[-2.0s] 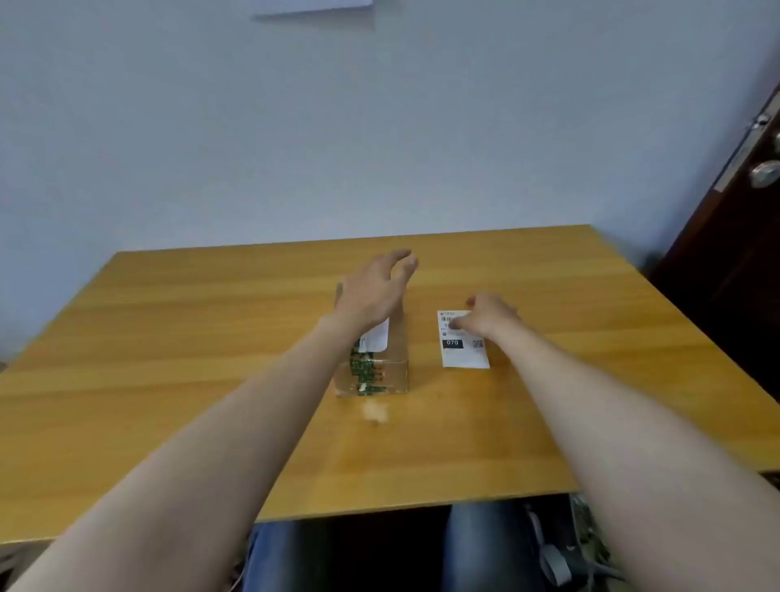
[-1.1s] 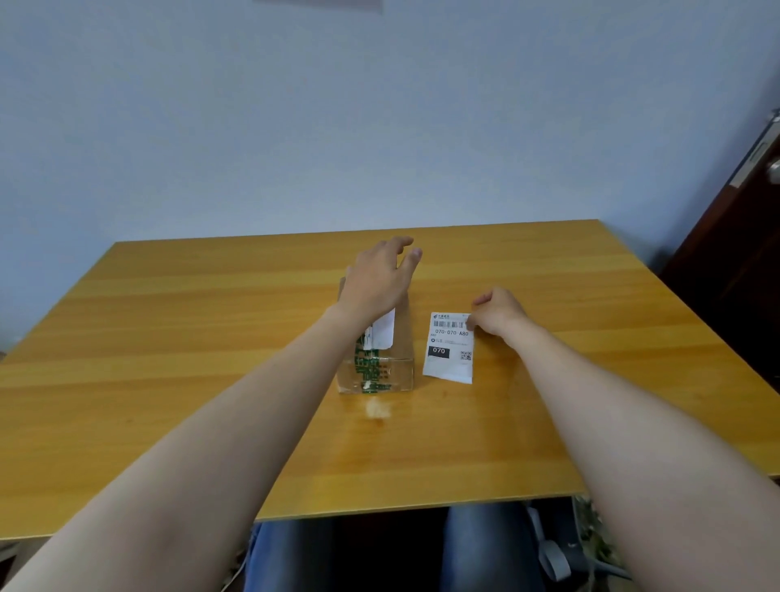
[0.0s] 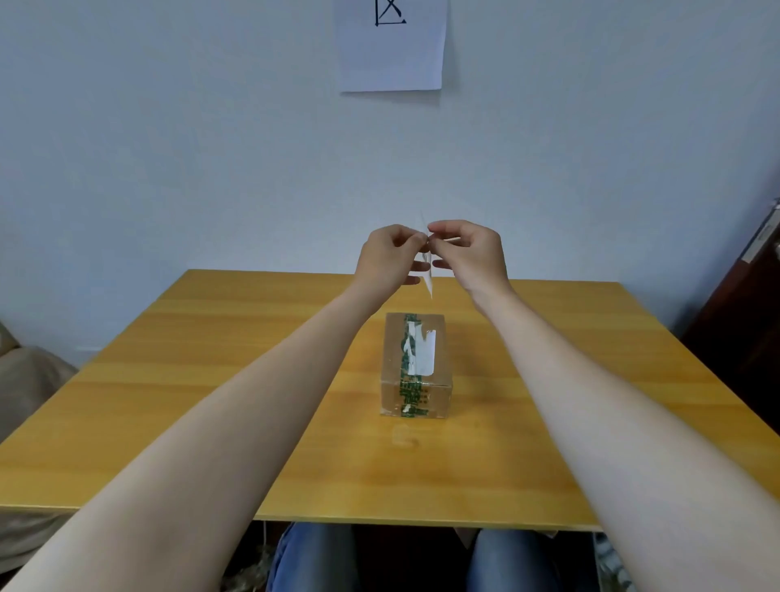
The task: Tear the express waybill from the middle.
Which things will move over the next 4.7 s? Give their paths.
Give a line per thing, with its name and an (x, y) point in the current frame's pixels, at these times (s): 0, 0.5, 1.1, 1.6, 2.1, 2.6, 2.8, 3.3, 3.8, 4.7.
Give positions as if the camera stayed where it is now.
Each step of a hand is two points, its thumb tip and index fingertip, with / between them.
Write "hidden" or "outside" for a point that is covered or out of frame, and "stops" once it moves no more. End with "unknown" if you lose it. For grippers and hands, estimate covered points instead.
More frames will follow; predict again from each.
white printed waybill label: (428, 260) (432, 273) (438, 276) (419, 282) (419, 290) (425, 288) (423, 284) (427, 281) (431, 278) (419, 290)
left hand: (417, 235)/(423, 245) (419, 230)/(425, 248) (421, 233)/(427, 248) (421, 240)/(425, 251) (419, 246)/(426, 256) (421, 246)/(427, 257) (420, 248)/(425, 260) stops
right hand: (430, 239)/(429, 230) (436, 249)/(428, 240) (440, 246)/(436, 237) (433, 243)/(430, 249) (438, 248)/(432, 256) (442, 248)/(436, 257) (443, 249)/(437, 258) (448, 248)/(441, 256) (450, 249)/(443, 256) (436, 247)/(432, 259)

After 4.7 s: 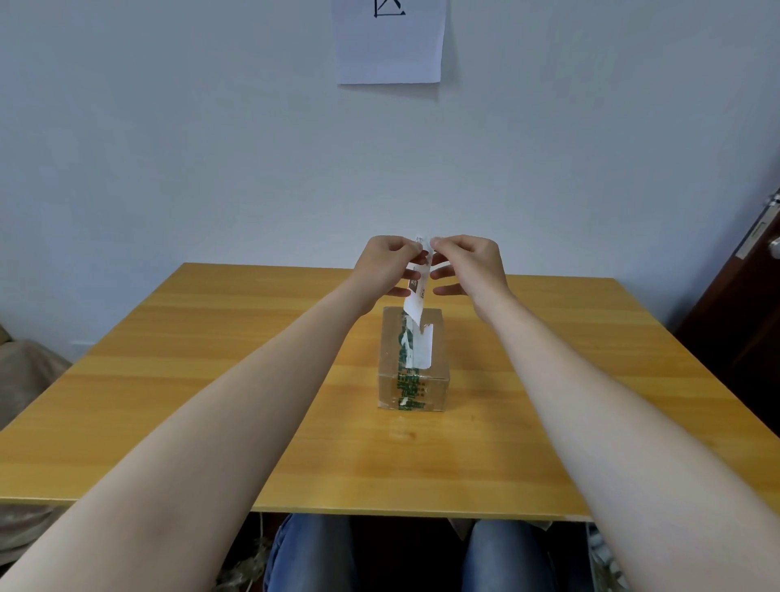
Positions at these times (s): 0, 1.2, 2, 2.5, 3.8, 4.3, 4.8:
white printed waybill label: (417, 283) (424, 268) (425, 253) (423, 253) stops
left hand: (413, 243)/(425, 256) (419, 244)/(419, 253) (413, 242)/(411, 251) (407, 243)/(406, 251) (398, 245)/(398, 252) (394, 247)/(398, 256) (391, 249)/(396, 256)
right hand: (435, 241)/(431, 253) (442, 245)/(434, 253) (452, 243)/(445, 250) (454, 245)/(448, 251) (465, 245)/(459, 254) (470, 246)/(463, 254) (471, 247)/(464, 255)

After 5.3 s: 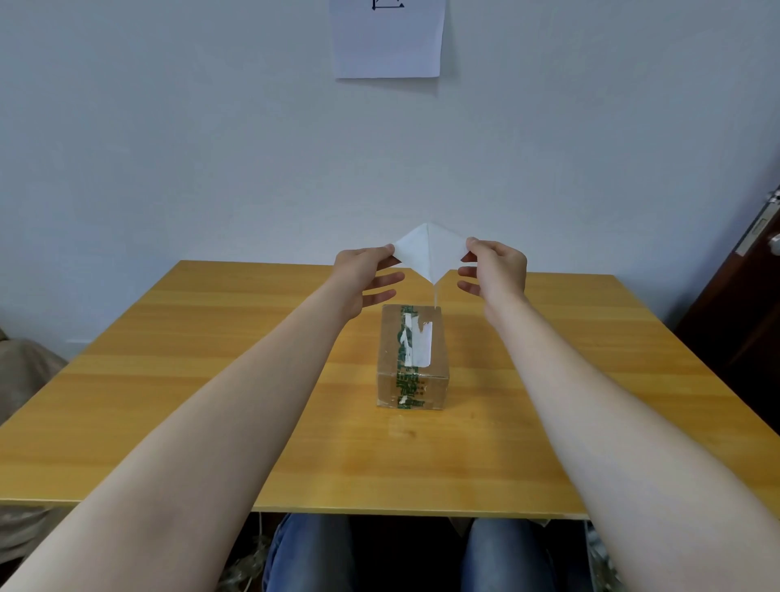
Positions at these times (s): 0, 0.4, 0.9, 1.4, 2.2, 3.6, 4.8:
white printed waybill label: (414, 251) (414, 250) (414, 253) (415, 254) (413, 250) (406, 249) (398, 249)
left hand: (389, 250)/(393, 256) (388, 252)/(390, 258) (388, 254)/(390, 260) (389, 255)/(389, 259) (383, 254)/(386, 258) (371, 252)/(373, 256) (359, 250)/(363, 253)
right hand: (471, 244)/(465, 250) (473, 246)/(468, 252) (476, 249)/(469, 254) (479, 251)/(474, 255) (482, 248)/(476, 253) (490, 251)/(486, 256) (494, 259)/(493, 262)

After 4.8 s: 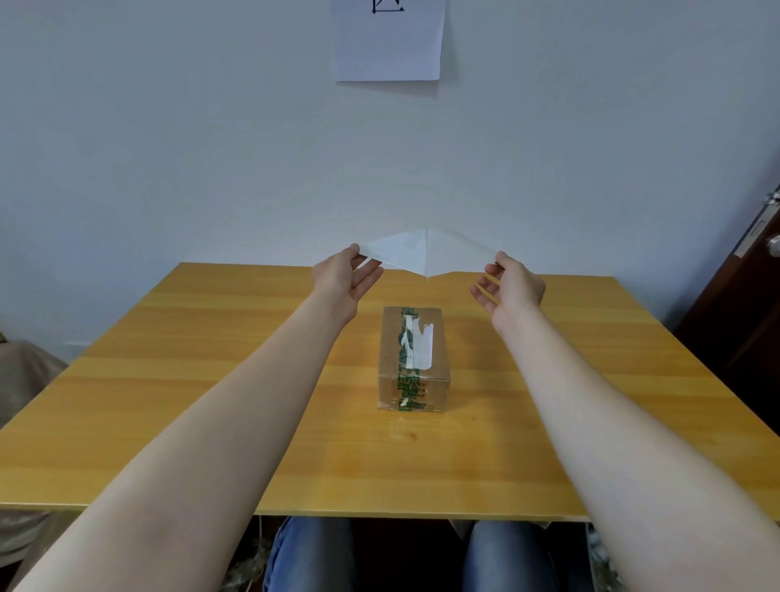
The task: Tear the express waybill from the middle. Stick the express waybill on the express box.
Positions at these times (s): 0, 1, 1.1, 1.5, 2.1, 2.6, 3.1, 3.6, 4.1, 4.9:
white printed waybill label: (399, 251) (397, 251) (395, 253) (395, 257) (375, 254) (341, 240) (284, 224) (305, 235) (376, 253) (421, 268)
white label backing paper: (457, 253) (458, 252) (457, 254) (458, 259) (481, 260) (471, 247) (330, 277) (303, 347) stops
left hand: (360, 253)/(364, 255) (353, 248)/(353, 249) (352, 247)/(352, 249) (350, 251)/(352, 254) (344, 256)/(346, 259) (322, 246)/(328, 245) (268, 231)/(273, 232) (283, 237)/(289, 236) (364, 234)/(379, 249) (399, 270)/(397, 258)
right hand: (494, 261)/(493, 265) (500, 261)/(498, 265) (501, 261)/(498, 264) (503, 261)/(501, 265) (520, 267)/(516, 270) (483, 266)/(478, 269) (343, 305)/(346, 286) (337, 276)/(327, 276) (383, 247)/(384, 244) (445, 253)/(443, 245)

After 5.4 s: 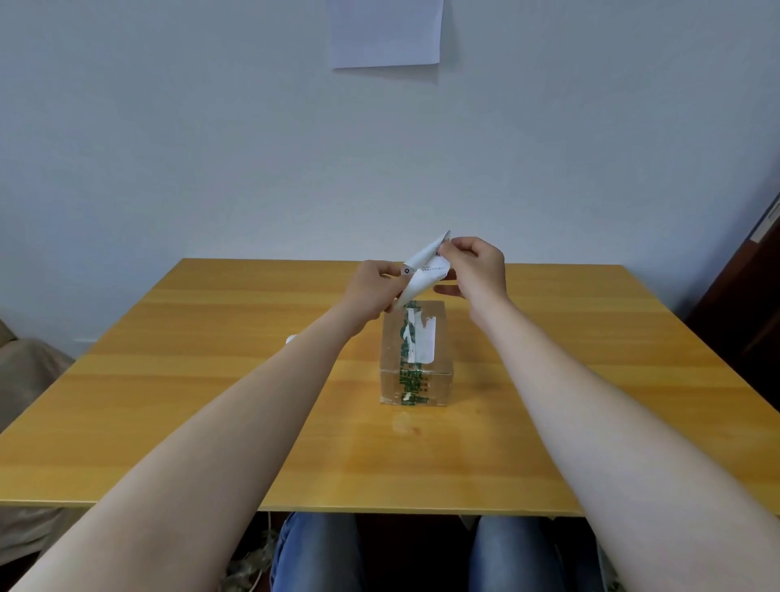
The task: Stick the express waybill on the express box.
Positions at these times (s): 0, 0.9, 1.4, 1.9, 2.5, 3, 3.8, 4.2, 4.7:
white printed waybill label: (424, 269) (422, 308) (419, 316) (419, 323) stops
left hand: (407, 276)/(408, 281) (411, 326)/(406, 321) (413, 342)/(409, 333) (413, 354)/(411, 345) (411, 352)/(409, 346) (411, 353)/(409, 345) (412, 352)/(409, 348) (412, 351)/(409, 348) (414, 332)/(413, 341)
right hand: (444, 249)/(445, 249) (430, 282)/(432, 290) (425, 289)/(433, 292) (422, 299)/(424, 303) (414, 303)/(420, 308) (416, 304)/(423, 309) (415, 305)/(421, 311) (417, 305)/(423, 310) (415, 303)/(429, 298)

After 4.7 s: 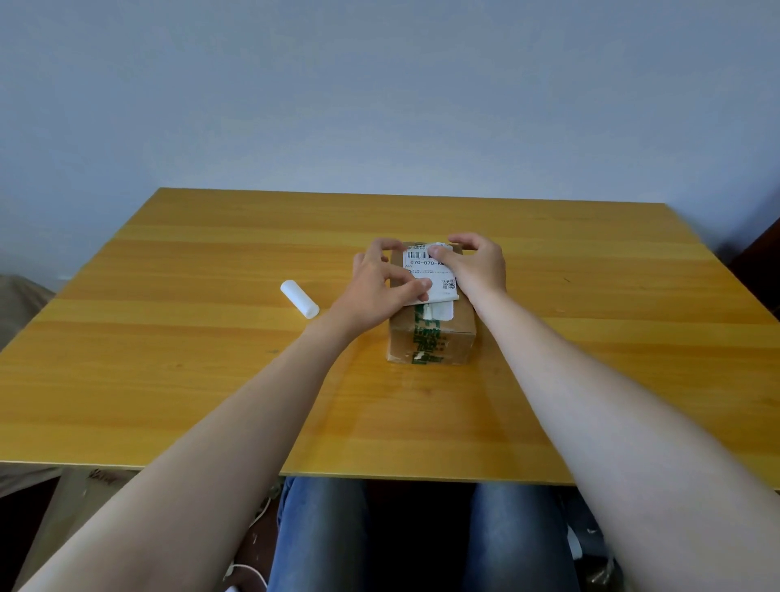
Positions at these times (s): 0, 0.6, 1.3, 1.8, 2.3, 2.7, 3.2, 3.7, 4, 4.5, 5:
white printed waybill label: (430, 273) (428, 278) (425, 289) (427, 302) (427, 306) (428, 310) (432, 307) (439, 299) (435, 295) (433, 293) (430, 305)
cardboard box with green tape: (431, 305) (431, 307) (430, 316) (431, 329) (432, 337) (432, 341) (441, 339) (450, 330) (441, 328) (436, 327) (428, 339)
left hand: (429, 282)/(427, 292) (436, 282)/(384, 238) (429, 283)/(390, 250) (431, 285)/(397, 263) (424, 280)/(396, 271) (422, 275)/(398, 274) (417, 258)/(399, 266) (428, 269)/(399, 280) (421, 276)/(396, 252) (431, 289)/(400, 250) (428, 281)/(408, 265)
right hand: (429, 246)/(445, 239) (430, 266)/(454, 242) (426, 289)/(447, 253) (426, 289)/(449, 265) (423, 284)/(446, 272) (425, 281)/(447, 276) (432, 262)/(446, 270) (437, 297)/(442, 256) (437, 310)/(453, 257) (428, 303)/(452, 265) (423, 294)/(442, 289)

